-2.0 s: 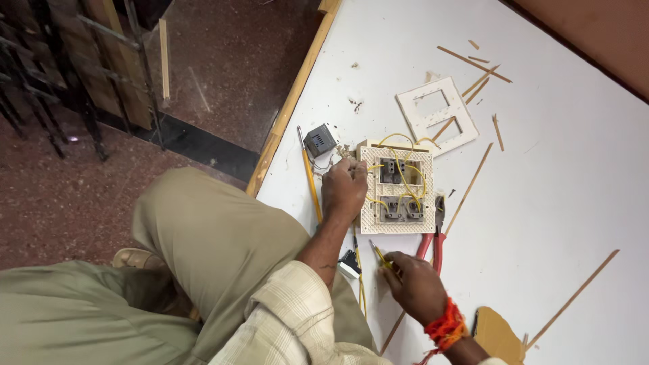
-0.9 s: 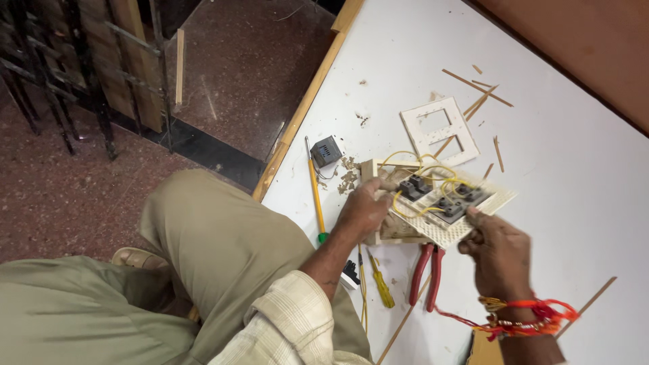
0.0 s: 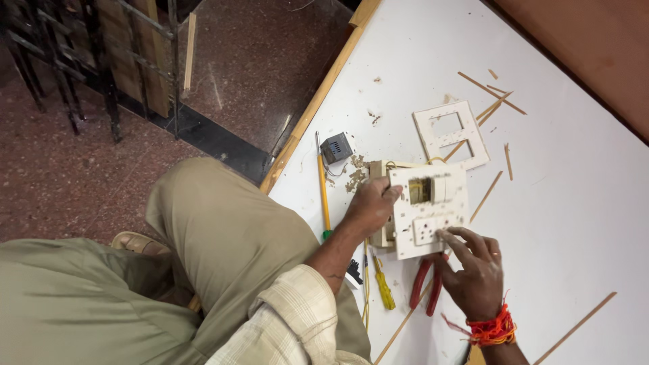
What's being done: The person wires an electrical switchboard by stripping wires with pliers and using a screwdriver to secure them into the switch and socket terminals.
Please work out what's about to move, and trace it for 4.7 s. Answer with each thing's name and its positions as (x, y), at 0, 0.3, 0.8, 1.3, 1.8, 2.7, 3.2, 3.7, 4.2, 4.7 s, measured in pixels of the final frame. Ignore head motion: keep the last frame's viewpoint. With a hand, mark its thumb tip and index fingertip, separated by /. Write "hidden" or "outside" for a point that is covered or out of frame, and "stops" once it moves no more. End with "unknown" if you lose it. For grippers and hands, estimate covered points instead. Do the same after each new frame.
white switch and socket panel with yellow wires: (429, 210) (426, 215) (424, 219) (438, 212) (438, 207) (417, 201) (404, 202) (400, 212) (395, 199) (373, 185)
cream switchboard mounting box: (398, 204) (397, 205) (396, 209) (406, 206) (404, 205) (396, 207) (403, 205) (410, 209) (419, 215) (419, 215)
left hand: (400, 187)/(402, 189) (399, 187)/(392, 178) (384, 182)/(400, 162) (403, 199)/(394, 186) (401, 188)/(402, 178) (386, 175)/(384, 154) (374, 169)/(368, 151) (368, 154)/(359, 155) (376, 152)/(378, 157) (381, 167)/(395, 166)
right hand: (434, 255)/(443, 231) (407, 252)/(464, 217) (390, 245)/(461, 214) (424, 227)/(467, 215) (421, 224)/(468, 207) (383, 229)/(456, 207) (406, 224)/(435, 208) (453, 213)/(437, 204) (428, 211)/(429, 165) (415, 181)/(418, 162)

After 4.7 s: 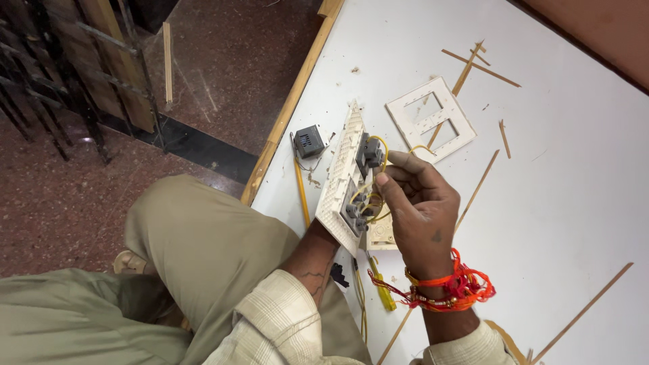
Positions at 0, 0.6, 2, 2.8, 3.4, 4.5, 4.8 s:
white switch and socket panel with yellow wires: (348, 182) (354, 188) (340, 186) (393, 204) (406, 203) (423, 219) (419, 214)
cream switchboard mounting box: (387, 218) (387, 218) (387, 218) (387, 218) (387, 218) (378, 211) (376, 210)
left hand: (358, 163)/(374, 160) (363, 168)/(381, 161) (356, 169)/(371, 162) (377, 161)/(358, 153) (363, 177)/(365, 164) (406, 192)/(405, 185) (404, 191)/(400, 187)
right hand: (382, 177)/(386, 156) (400, 190)/(415, 155) (387, 203)/(388, 193) (449, 214)/(436, 200) (448, 202)/(445, 196) (443, 209)/(441, 199) (389, 238)/(435, 192)

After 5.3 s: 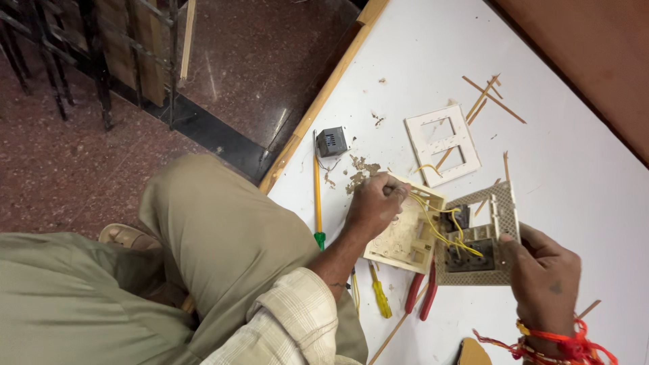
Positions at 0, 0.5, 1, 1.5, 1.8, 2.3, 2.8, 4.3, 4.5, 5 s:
white switch and socket panel with yellow wires: (477, 238) (451, 225) (433, 239) (417, 224) (433, 229) (416, 220) (458, 233) (407, 223) stops
small yellow screwdriver: (378, 290) (378, 290) (378, 290) (378, 290) (378, 290) (378, 290) (378, 290) (376, 285) (392, 293) (451, 212)
cream switchboard mounting box: (406, 224) (396, 230) (402, 226) (400, 212) (401, 217) (398, 212) (399, 213) (394, 218) stops
left hand: (406, 189)/(405, 191) (400, 205)/(396, 176) (414, 199)/(401, 192) (422, 208)/(395, 204) (390, 195)/(391, 185) (383, 178)/(384, 176) (386, 191)/(386, 166) (388, 179)/(381, 172) (405, 182)/(384, 173) (404, 214)/(408, 190)
right hand: (505, 235)/(505, 223) (492, 220)/(490, 209) (474, 249)/(458, 236) (459, 237)/(450, 225) (479, 235)/(467, 229) (461, 229)/(447, 220) (511, 216)/(510, 208) (379, 291)/(379, 277) (395, 302)/(389, 292) (438, 212)/(446, 203)

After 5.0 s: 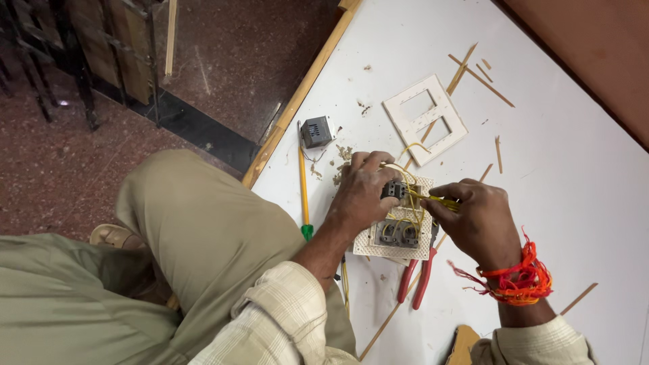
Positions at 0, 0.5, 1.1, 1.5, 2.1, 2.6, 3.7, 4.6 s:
small yellow screwdriver: (438, 201) (423, 181) (415, 189) (410, 193) (412, 190) (420, 189) (429, 192) (426, 197)
right hand: (425, 201)/(433, 192) (413, 185)/(417, 185) (415, 187)/(438, 201) (414, 198)/(424, 195) (410, 193)/(417, 192) (414, 192)/(421, 185) (422, 194)/(421, 190) (420, 196)/(422, 198)

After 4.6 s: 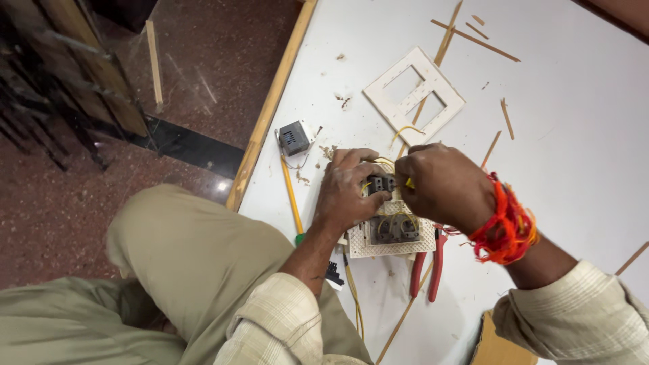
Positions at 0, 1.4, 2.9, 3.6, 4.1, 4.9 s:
small yellow screwdriver: (408, 184) (411, 180) (389, 178) (375, 177) (395, 177) (409, 155)
left hand: (387, 199)/(381, 174) (366, 193)/(378, 174) (388, 193)/(382, 174) (388, 199)/(381, 176) stops
right hand: (403, 183)/(406, 185) (404, 187)/(403, 177) (389, 180)/(392, 177) (381, 185)/(391, 181) (390, 186)/(391, 179) (410, 168)/(406, 156)

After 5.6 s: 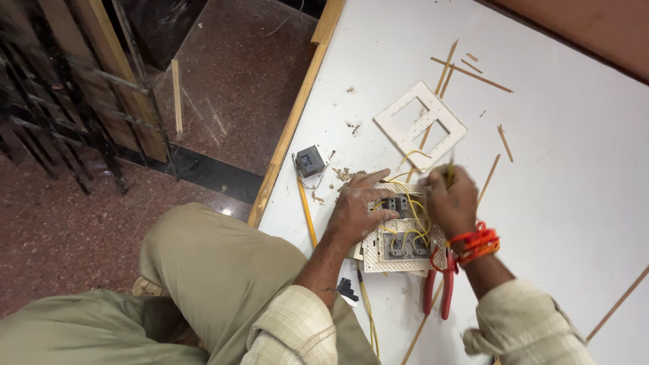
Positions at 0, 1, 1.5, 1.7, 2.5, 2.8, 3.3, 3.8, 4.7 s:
small yellow screwdriver: (449, 173) (402, 278) (375, 305) stops
red-handled pliers: (441, 269) (441, 269) (441, 269) (438, 264) (423, 242) (420, 230) (442, 224) (456, 223) (446, 234)
left hand: (396, 220)/(394, 198) (393, 198)/(388, 166) (395, 194)/(389, 191) (383, 178)/(384, 178) (395, 191)/(387, 194) (402, 202)/(396, 198) (410, 202)/(403, 197) (404, 189)/(400, 191) (386, 216)/(384, 211)
right hand: (429, 172)/(427, 175) (385, 283)/(383, 279) (403, 299)/(416, 310) (414, 285)/(458, 272) (424, 265)/(427, 275) (424, 250)/(422, 262) (443, 242)/(444, 238) (454, 249)/(450, 248) (442, 251)/(448, 260)

